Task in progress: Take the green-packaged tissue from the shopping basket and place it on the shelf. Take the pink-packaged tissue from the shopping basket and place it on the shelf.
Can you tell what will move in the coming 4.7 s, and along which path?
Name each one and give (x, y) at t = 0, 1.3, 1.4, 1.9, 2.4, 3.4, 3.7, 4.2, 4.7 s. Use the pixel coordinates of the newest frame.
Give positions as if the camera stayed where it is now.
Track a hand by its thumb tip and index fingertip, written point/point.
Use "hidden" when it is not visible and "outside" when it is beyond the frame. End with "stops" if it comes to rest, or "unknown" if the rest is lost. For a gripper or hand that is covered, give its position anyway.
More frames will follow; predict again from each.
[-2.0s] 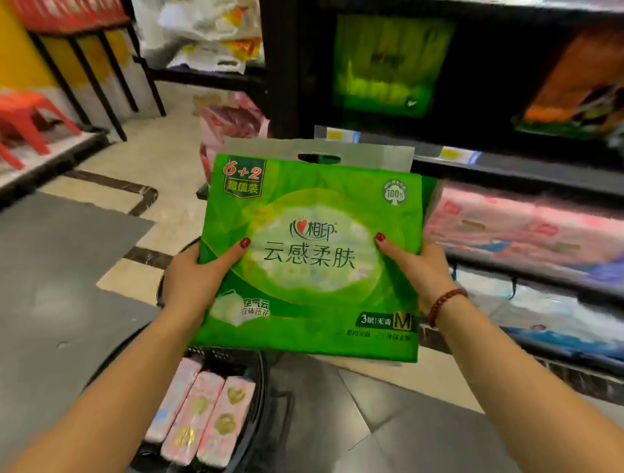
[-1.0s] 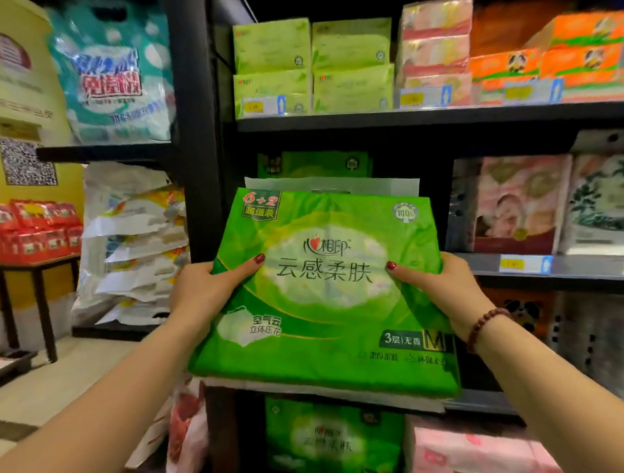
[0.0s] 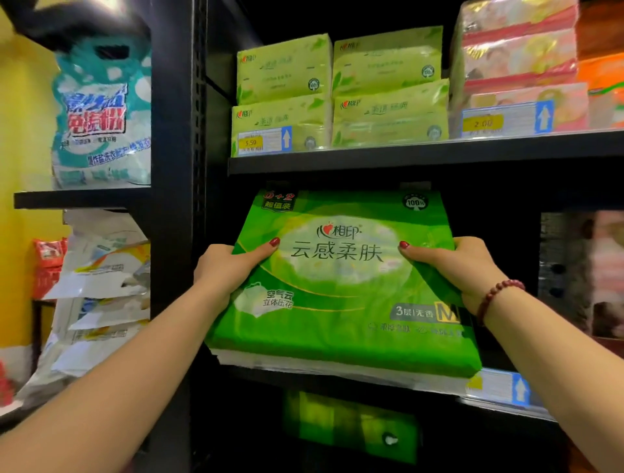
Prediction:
green tissue multipack: (343, 278) (337, 270) (337, 270) (323, 271) (323, 269) (345, 295) stops
left hand: (280, 240)/(265, 258) (295, 274)/(256, 234) (305, 302)/(277, 237) (292, 316)/(283, 247) (293, 313)/(285, 247) (233, 390)/(227, 355) outside unknown
right hand: (395, 249)/(414, 255) (369, 304)/(433, 231) (370, 327)/(420, 236) (352, 327)/(395, 236) (352, 326)/(367, 248) (318, 400)/(318, 360) outside unknown

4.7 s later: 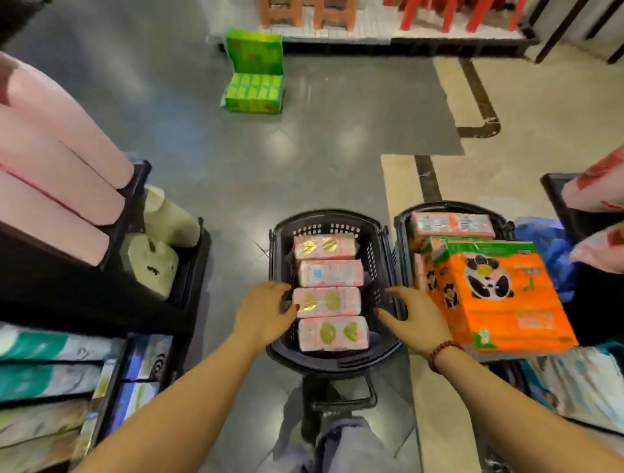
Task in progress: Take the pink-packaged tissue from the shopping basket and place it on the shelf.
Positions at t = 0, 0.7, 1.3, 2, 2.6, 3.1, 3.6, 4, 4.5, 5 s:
pink baby-print tissue pack: (327, 301) (325, 301) (327, 301) (343, 265) (574, 259) hidden hidden hidden hidden hidden
left hand: (299, 303)/(291, 289) (320, 311)/(298, 294) (319, 308)/(302, 292) (328, 273)/(311, 251) (517, 247)/(510, 147) unknown
right hand: (375, 311)/(384, 289) (346, 308)/(363, 302) (344, 302)/(347, 301) (368, 266)/(377, 274) outside unknown

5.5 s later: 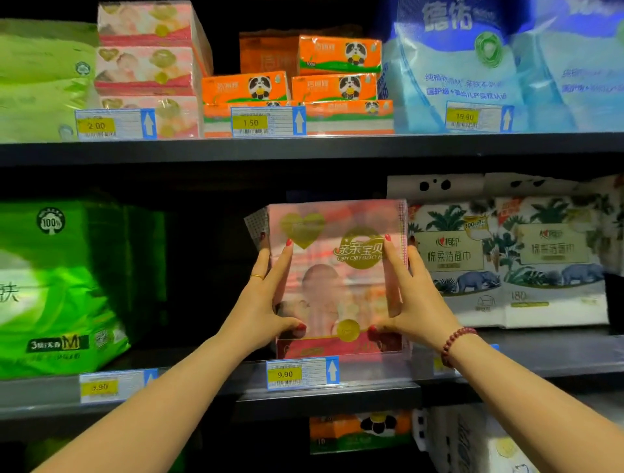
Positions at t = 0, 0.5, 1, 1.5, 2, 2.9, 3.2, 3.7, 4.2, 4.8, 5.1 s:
pink baby-print tissue pack: (338, 280) (345, 280) (284, 284) stops
left hand: (304, 322)/(291, 243) (312, 319)/(297, 243) (262, 313)/(253, 262) outside unknown
right hand: (369, 322)/(388, 237) (372, 320)/(388, 245) (325, 320)/(336, 274) outside unknown

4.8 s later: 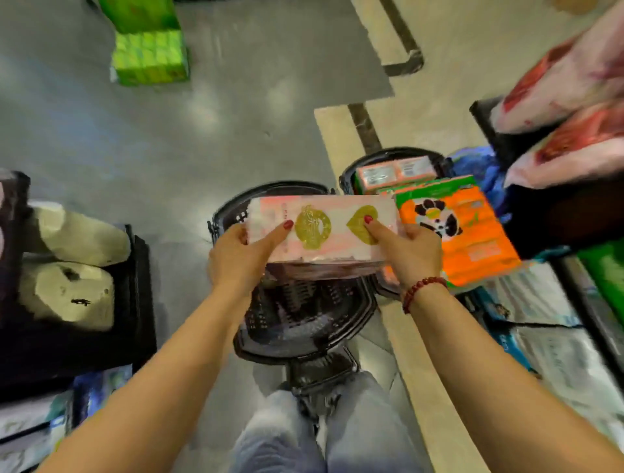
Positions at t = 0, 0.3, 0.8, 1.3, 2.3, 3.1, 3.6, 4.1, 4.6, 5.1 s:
pink baby-print tissue pack: (324, 234) (485, 119) hidden hidden hidden hidden hidden hidden hidden hidden
left hand: (289, 225)/(274, 230) (409, 58)/(355, 96) unknown
right hand: (365, 219)/(370, 238) (592, 95)/(588, 189) unknown

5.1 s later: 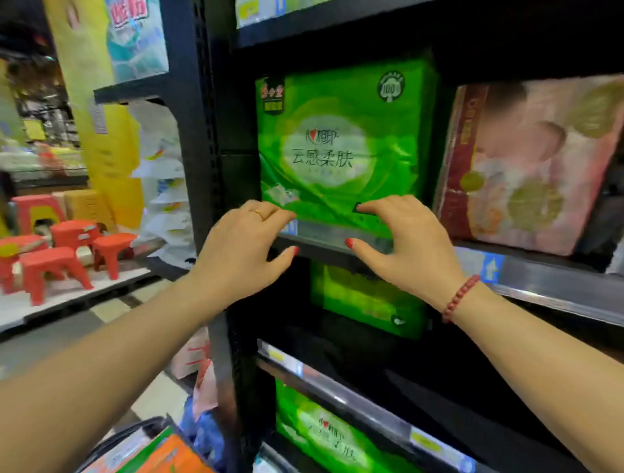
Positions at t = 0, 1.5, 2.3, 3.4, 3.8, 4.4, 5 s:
pink baby-print tissue pack: hidden outside outside outside outside (71, 438) (458, 179)
left hand: (292, 253)/(288, 220) outside outside outside outside outside/(42, 383) (382, 81)/(359, 85)
right hand: (350, 242)/(361, 214) outside outside outside outside (173, 369)/(239, 382) (607, 77)/outside

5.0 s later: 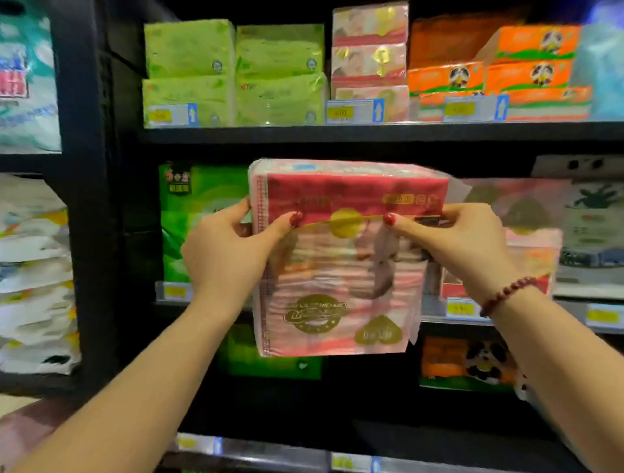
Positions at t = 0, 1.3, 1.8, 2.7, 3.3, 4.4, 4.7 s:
pink baby-print tissue pack: (343, 258) (372, 238) (370, 237) (371, 235) (347, 240) hidden hidden
left hand: (299, 210)/(286, 209) (350, 254)/(319, 201) (346, 279)/(342, 214) (344, 262)/(339, 232) (158, 390)/(148, 350) unknown
right hand: (388, 215)/(401, 233) (382, 270)/(428, 212) (393, 278)/(407, 218) (383, 260)/(400, 235) (211, 389)/(214, 343) unknown

